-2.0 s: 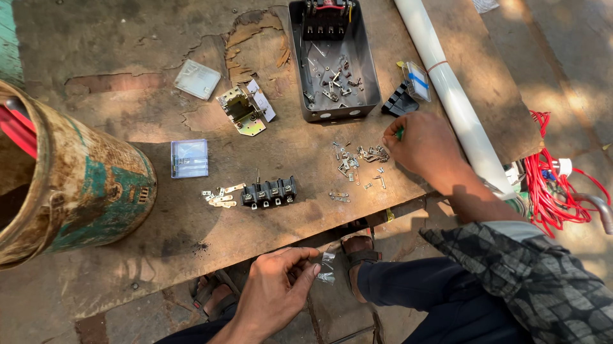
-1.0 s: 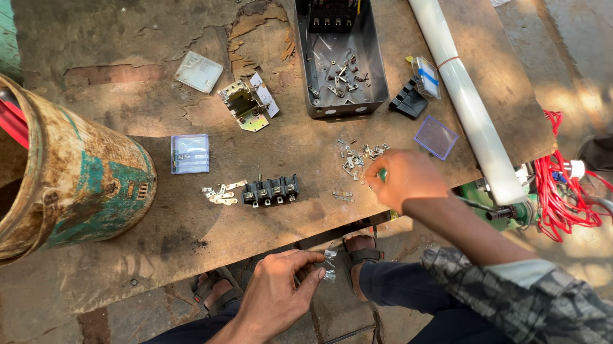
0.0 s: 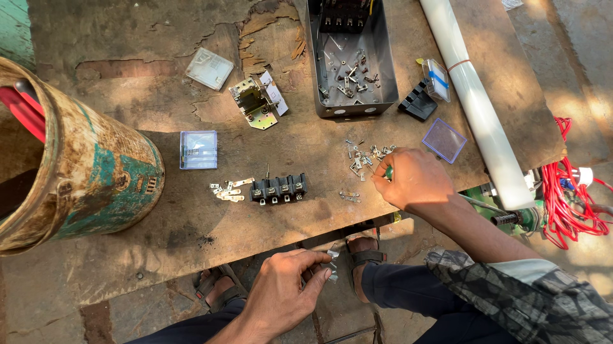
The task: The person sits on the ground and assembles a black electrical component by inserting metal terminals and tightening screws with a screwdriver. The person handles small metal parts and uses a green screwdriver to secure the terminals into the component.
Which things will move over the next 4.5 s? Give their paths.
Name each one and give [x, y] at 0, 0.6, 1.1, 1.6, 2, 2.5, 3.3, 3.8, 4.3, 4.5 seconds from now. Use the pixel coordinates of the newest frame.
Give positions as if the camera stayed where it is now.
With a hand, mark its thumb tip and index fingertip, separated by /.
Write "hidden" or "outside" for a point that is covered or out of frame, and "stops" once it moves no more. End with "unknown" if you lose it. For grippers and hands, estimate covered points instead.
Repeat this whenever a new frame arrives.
green screwdriver: [390, 174] [391, 247] [392, 260] [393, 262] [394, 259] [399, 246] [394, 148] [385, 146] [397, 154] [405, 254]
flat metal contact strip: hidden [341, 264] [350, 283] [350, 286] [346, 281] [350, 270] hidden hidden hidden hidden
left hand: [327, 275]/[329, 259] [334, 275]/[342, 258] [343, 291]/[348, 278] [347, 296]/[349, 285] [344, 292]/[348, 278] [342, 277]/[349, 264] [332, 271]/[334, 256] [325, 270]/[328, 256] [327, 269]/[330, 257] [333, 279]/[331, 255]
right hand: [379, 179]/[384, 178] [354, 275]/[354, 282] [360, 293]/[366, 297] [358, 297]/[365, 303] [359, 294]/[365, 299] [361, 277]/[367, 278] [377, 150]/[381, 150] [370, 153]/[367, 146] [376, 159]/[378, 149] [355, 257]/[364, 234]

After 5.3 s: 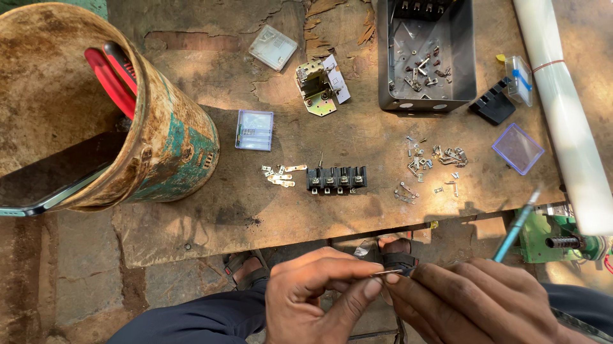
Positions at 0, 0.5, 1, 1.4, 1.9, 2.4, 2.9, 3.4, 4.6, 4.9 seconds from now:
green screwdriver: [503, 250] [481, 234] [486, 234] [443, 282] [418, 252] [433, 204] [493, 156] [477, 155] [483, 145] [498, 155]
flat metal contact strip: [388, 272] [372, 265] [379, 271] [366, 257] [387, 233] [402, 189] hidden hidden hidden hidden
bent metal terminal with screw: hidden hidden hidden hidden hidden hidden hidden hidden [452, 149] [446, 166]
left hand: [377, 282]/[374, 269] [359, 268]/[362, 265] [367, 276]/[366, 274] [357, 260]/[356, 260] [357, 254]/[358, 256] [354, 254]/[356, 259] [356, 251]/[356, 255] [354, 248]/[355, 252] [358, 253]/[357, 252] [363, 251]/[361, 241]
right hand: [397, 292]/[392, 274] [395, 273]/[397, 256] [396, 278]/[404, 259] [384, 278]/[385, 260] [398, 241]/[406, 240] [416, 201]/[417, 198] [474, 156]/[474, 152] [459, 159]/[457, 154] [461, 153]/[464, 150] [452, 170]/[451, 167]

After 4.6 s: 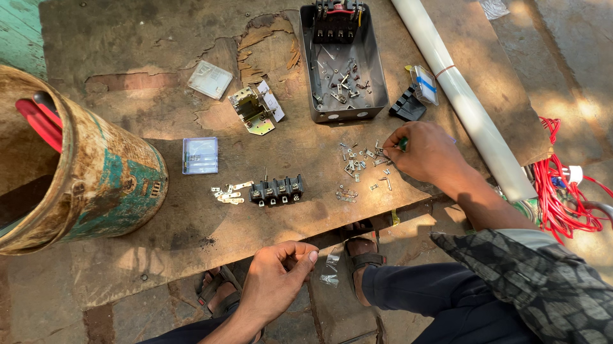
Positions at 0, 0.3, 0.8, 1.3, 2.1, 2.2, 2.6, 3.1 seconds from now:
green screwdriver: [403, 144] [409, 150] [389, 243] [399, 253] [408, 265] [410, 243] [390, 150] [357, 190]
bent metal terminal with screw: [380, 151] [373, 166] [328, 273] [326, 271] [333, 286] [339, 258] [368, 155] hidden
left hand: [314, 257]/[315, 257] [313, 252]/[312, 245] [327, 281]/[321, 259] [321, 284]/[320, 270] [325, 286]/[321, 265] [322, 279]/[313, 249] [309, 259]/[303, 239] [227, 236]/[214, 204]
right hand: [388, 154]/[390, 150] [377, 169]/[378, 166] [340, 271]/[347, 267] [353, 274]/[355, 265] [355, 285]/[357, 276] [354, 254]/[361, 246] [378, 158]/[377, 154] [337, 194]/[332, 180]

